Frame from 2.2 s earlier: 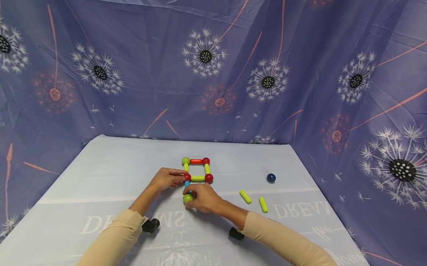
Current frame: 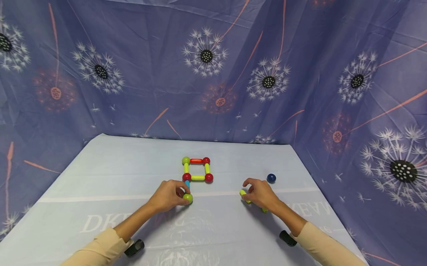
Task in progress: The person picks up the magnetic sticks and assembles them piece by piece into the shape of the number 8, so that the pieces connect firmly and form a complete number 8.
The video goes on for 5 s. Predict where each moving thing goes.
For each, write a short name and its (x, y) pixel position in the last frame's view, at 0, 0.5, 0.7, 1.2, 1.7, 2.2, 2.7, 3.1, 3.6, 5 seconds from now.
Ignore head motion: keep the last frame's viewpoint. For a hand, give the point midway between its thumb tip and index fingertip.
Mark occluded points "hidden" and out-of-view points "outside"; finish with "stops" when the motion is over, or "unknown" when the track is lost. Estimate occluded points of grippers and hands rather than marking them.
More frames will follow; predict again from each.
lime yellow magnetic stick: (245, 196) (245, 196) (245, 195) (244, 195) (234, 193) (219, 193) (207, 196) (202, 198) stops
right hand: (243, 195) (245, 198) (245, 199) (243, 199) (232, 196) (217, 196) (205, 199) (200, 201) (197, 201) (220, 188)

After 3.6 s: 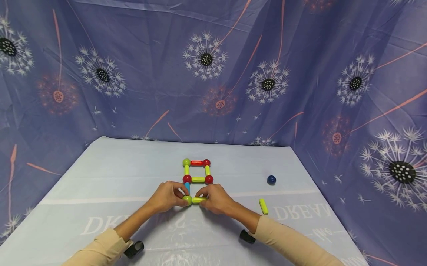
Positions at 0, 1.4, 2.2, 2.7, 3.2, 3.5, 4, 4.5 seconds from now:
dark blue magnetic ball: (272, 180) (272, 180) (272, 180) (272, 180) (272, 180) (272, 180) (271, 180) (263, 179)
right hand: (198, 203) (220, 190) (264, 176) (272, 176) (273, 179) (272, 179) (271, 180) (263, 179)

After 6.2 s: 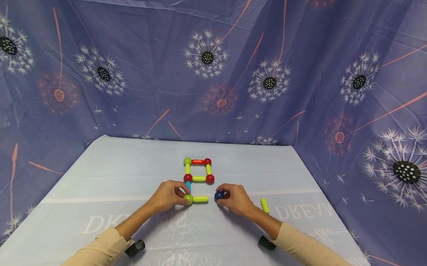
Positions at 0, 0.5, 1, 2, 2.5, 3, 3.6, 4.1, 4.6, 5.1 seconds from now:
lime yellow magnetic stick: (265, 205) (265, 205) (265, 205) (265, 205) (265, 205) (265, 205) (265, 205) (265, 205) (265, 206) (257, 198)
right hand: (217, 199) (212, 201) (211, 201) (211, 201) (216, 198) (231, 194) (253, 194) (262, 203) (263, 206) (255, 198)

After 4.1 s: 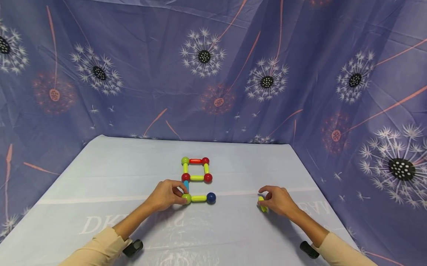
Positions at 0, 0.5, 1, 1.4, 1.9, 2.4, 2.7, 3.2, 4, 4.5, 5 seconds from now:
lime yellow magnetic stick: (263, 204) (263, 204) (254, 197) (235, 190) (218, 183) (211, 183) (210, 184) stops
right hand: (260, 201) (261, 205) (252, 196) (233, 189) (216, 182) (210, 182) stops

